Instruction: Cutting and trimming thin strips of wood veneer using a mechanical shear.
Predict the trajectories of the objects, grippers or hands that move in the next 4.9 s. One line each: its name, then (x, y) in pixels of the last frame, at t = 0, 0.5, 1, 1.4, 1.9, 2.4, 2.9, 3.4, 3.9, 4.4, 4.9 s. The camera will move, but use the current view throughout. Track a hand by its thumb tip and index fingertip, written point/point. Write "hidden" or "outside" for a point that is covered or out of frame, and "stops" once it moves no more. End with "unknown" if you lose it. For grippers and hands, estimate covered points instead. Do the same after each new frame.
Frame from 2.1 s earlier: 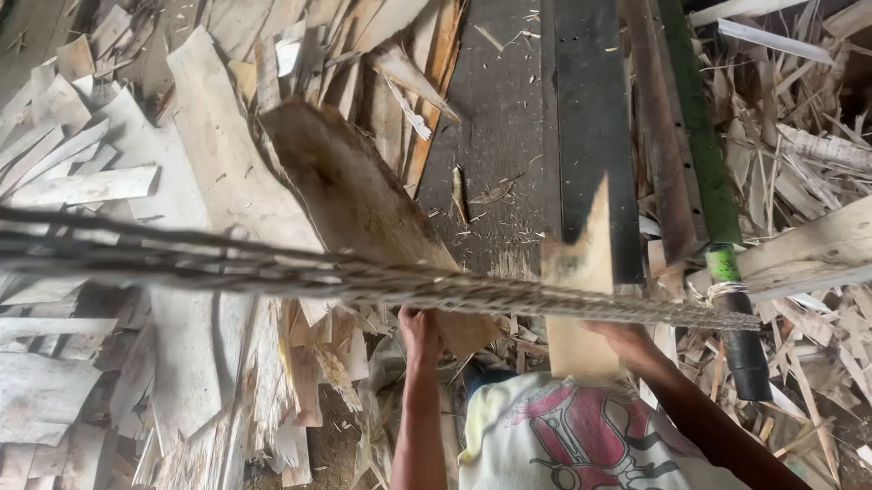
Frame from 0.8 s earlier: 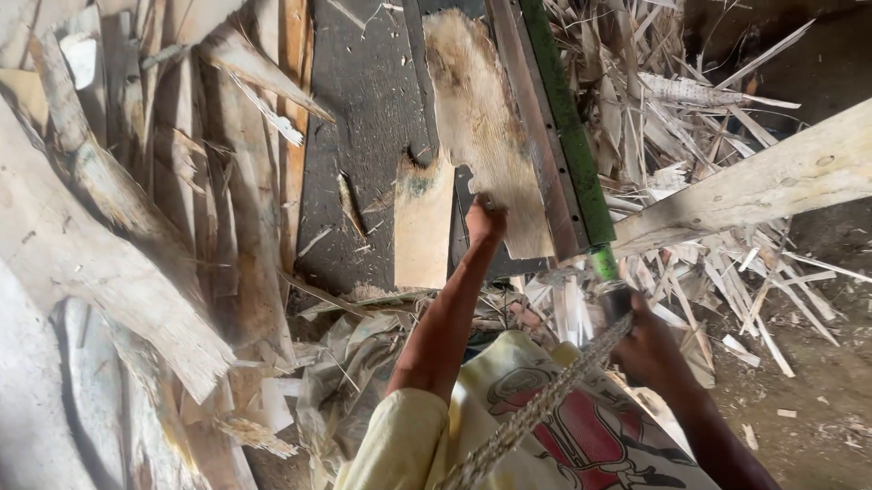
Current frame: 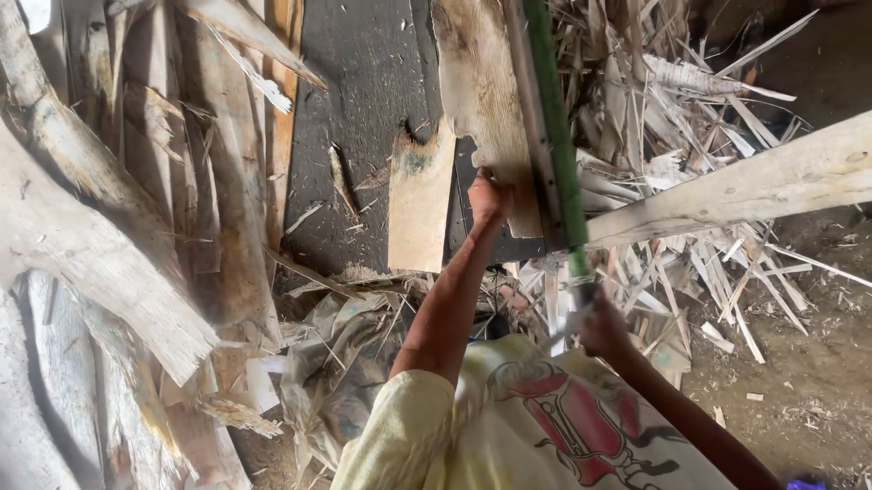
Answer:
long notched brown veneer piece: (488, 95) (454, 125) (448, 141) (448, 141) (452, 132) (462, 139) (491, 138) (497, 130) (490, 135) (446, 167) (415, 180)
short stained veneer piece: (420, 201) (420, 201) (403, 204) (399, 198) (355, 214) stops
green shear blade lever: (556, 157) (564, 149) (577, 145) (578, 148) (577, 151) (577, 155) (572, 157) (590, 154) (580, 160) (582, 155) (574, 153)
left hand: (504, 182)/(495, 173) (470, 219)/(459, 200) (426, 227)/(397, 211) (395, 236)/(374, 216) (502, 220)/(454, 189) (443, 202)/(452, 205) (474, 213)/(475, 188) (472, 209)/(480, 189) (471, 211)/(467, 194) (397, 222)/(397, 209) (394, 233)/(405, 234)
right hand: (572, 312)/(586, 290) (586, 312)/(604, 290) (591, 310)/(613, 291) (591, 312)/(612, 291) (592, 314)/(614, 299) (594, 331)/(593, 318) (583, 317)/(601, 299) (609, 319)/(618, 306) (592, 316)/(605, 297) (590, 317)/(603, 308) (585, 319)/(607, 304)

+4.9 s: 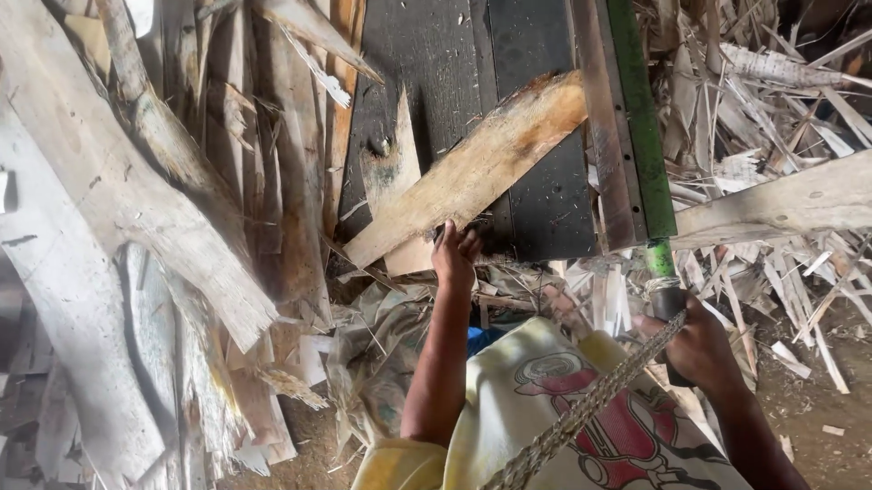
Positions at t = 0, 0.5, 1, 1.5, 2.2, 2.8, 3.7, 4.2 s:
long notched brown veneer piece: (470, 174) (439, 163) (465, 152) (461, 153) (475, 160) (473, 144) (566, 114) (570, 102)
green shear blade lever: (638, 152) (646, 156) (642, 158) (617, 160) (645, 152) (653, 144) (651, 139) (646, 144)
left hand: (446, 223)/(456, 226) (428, 188)/(419, 182) (438, 168)/(426, 175) (438, 171)/(432, 172) (442, 134)/(408, 131) (470, 239)/(454, 232) (548, 205)/(540, 176) (546, 195)/(550, 164)
right hand: (638, 321)/(662, 308) (647, 336)/(673, 324) (644, 323)/(656, 309) (620, 320)/(626, 303) (648, 314)/(663, 319) (646, 306)/(664, 307) (650, 302)/(673, 288) (645, 299)/(663, 290)

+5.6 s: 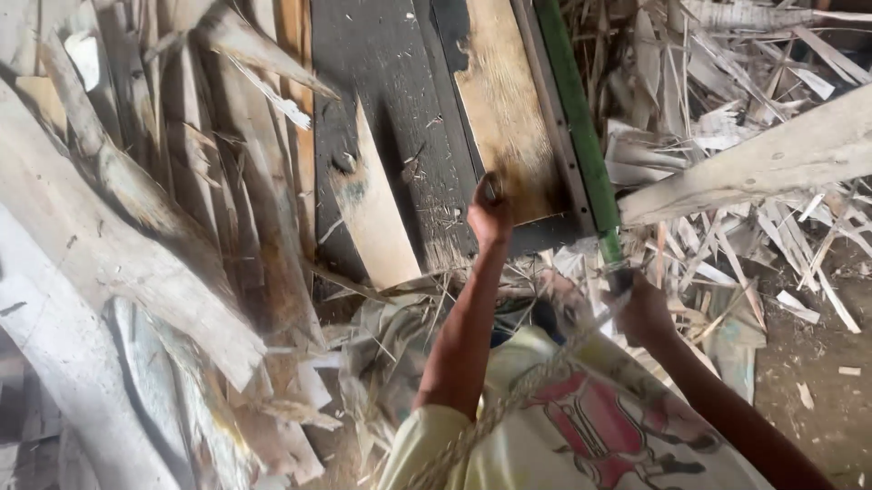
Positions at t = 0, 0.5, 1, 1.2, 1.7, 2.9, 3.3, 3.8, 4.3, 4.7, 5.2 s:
long notched brown veneer piece: (510, 102) (494, 114) (482, 158) (476, 174) (464, 174) (397, 285) (353, 265) (371, 250) (366, 245) (361, 243) (407, 247)
left hand: (497, 197)/(490, 173) (501, 215)/(485, 195) (479, 276)/(485, 261) (483, 273)/(481, 256) (466, 271)/(462, 263) (336, 371)/(343, 362) (209, 349)/(181, 335) (393, 266)/(389, 244) (377, 253)/(372, 237) (375, 248)/(379, 245) (417, 258)/(414, 251)
right hand: (603, 293)/(616, 282) (605, 305)/(622, 290) (648, 325)/(617, 294) (645, 320)/(617, 318) (587, 322)/(575, 308) (460, 211)/(463, 205) (448, 235)/(455, 228) (446, 264)/(447, 264) (487, 231)/(486, 231) (493, 312)/(484, 304) (493, 321)/(491, 314)

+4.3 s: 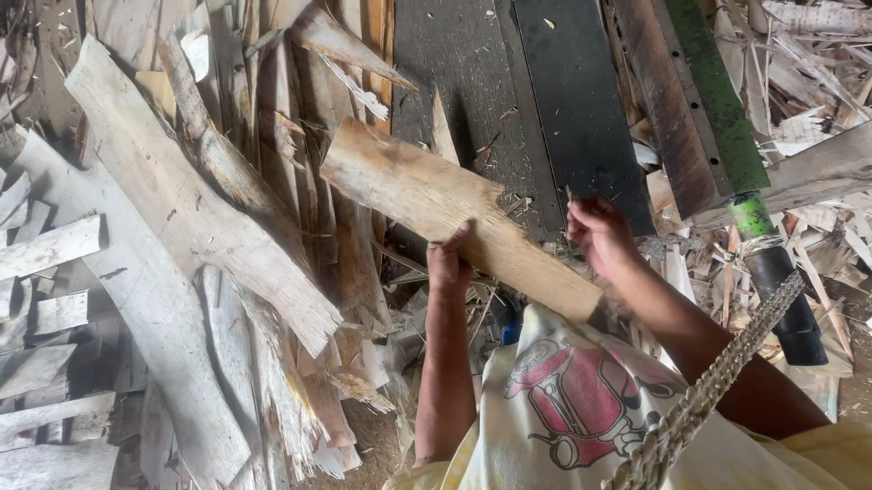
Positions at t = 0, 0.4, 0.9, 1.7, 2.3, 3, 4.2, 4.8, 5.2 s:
long notched brown veneer piece: (456, 215) (453, 212) (486, 226) (64, 341) hidden hidden hidden hidden hidden
short stained veneer piece: (443, 136) (443, 136) (443, 136) (443, 136) (430, 223) (467, 238) (590, 133) (598, 128) (577, 131)
green shear blade lever: (715, 112) (715, 112) (715, 112) (715, 112) (715, 112) (715, 112) (784, 92) (743, 118) (726, 125)
left hand: (464, 225)/(458, 211) (461, 221)/(463, 220) (493, 239)/(489, 233) (165, 435)/(165, 411) (369, 346)/(378, 322) (449, 326)/(457, 323) (532, 144)/(531, 152) (539, 138)/(537, 149) (528, 146)/(500, 139)
right hand: (575, 206)/(573, 207) (577, 290)/(565, 283) (567, 306)/(564, 300) (260, 323)/(238, 296) (463, 272)/(479, 239) (494, 269)/(520, 245) (801, 310)/(799, 258) (769, 315)/(772, 292) (742, 307)/(751, 284)

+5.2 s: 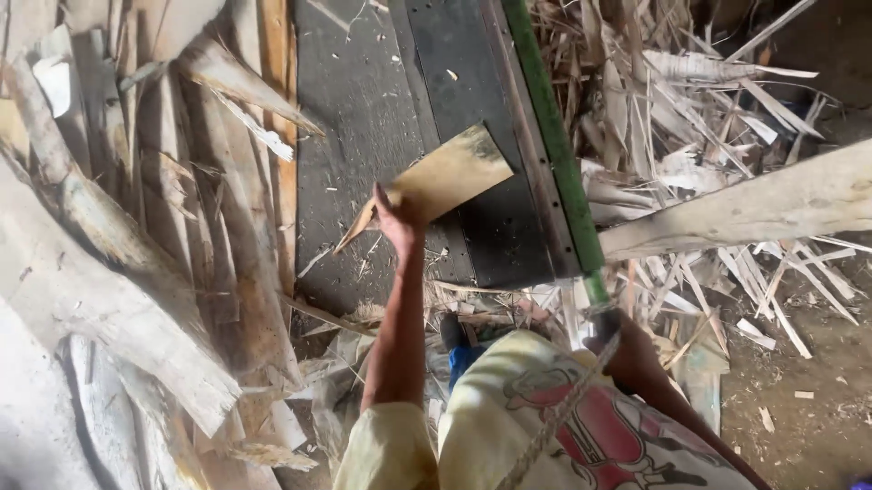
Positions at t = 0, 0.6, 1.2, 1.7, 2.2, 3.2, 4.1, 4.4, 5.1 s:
short stained veneer piece: (447, 177) (458, 145) (486, 167) (491, 161) (423, 200) outside hidden hidden hidden
green shear blade lever: (561, 184) (576, 177) (567, 179) (563, 185) (530, 186) hidden outside stops
left hand: (404, 188)/(379, 179) (431, 182)/(430, 184) (486, 193)/(456, 171) (491, 187)/(459, 164) (441, 221)/(414, 215) outside outside outside outside
right hand: (589, 343)/(596, 320) (600, 338)/(615, 314) (594, 332)/(609, 306) (596, 334)/(602, 319) (571, 335)/(578, 314) (549, 255)/(537, 259) unknown

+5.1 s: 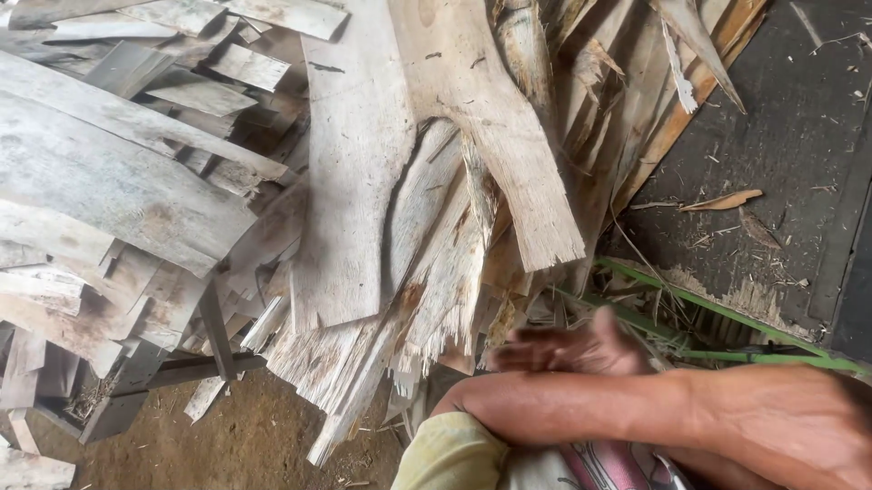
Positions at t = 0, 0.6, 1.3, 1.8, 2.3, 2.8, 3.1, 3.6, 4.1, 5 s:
large whitish veneer sheet: (354, 143) (347, 99) (404, 162) (425, 159) (440, 157) (586, 125) (605, 178) (602, 214) (615, 227) (630, 221)
large bent tan veneer sheet: (463, 75) (468, 33) (524, 89) (560, 93) (581, 115) (720, 147) (726, 213) (723, 257) (714, 286) (781, 294)
left hand: (826, 464)/(794, 458) (370, 240)/(349, 229) (395, 234)/(385, 240) (387, 203)/(371, 212) (396, 191)/(378, 207) (497, 158)/(486, 160) (524, 192)/(524, 193) (522, 226)/(516, 215) (524, 241)/(522, 236) (520, 232)/(528, 232)
right hand: (610, 302)/(515, 336) (543, 178)/(554, 165) (665, 257)/(665, 230) (659, 250)/(670, 233) (679, 285)/(711, 274) (738, 349)/(742, 349) (701, 383)/(691, 380) (724, 437)/(753, 453) (706, 471)/(725, 482) (754, 462)/(750, 475)

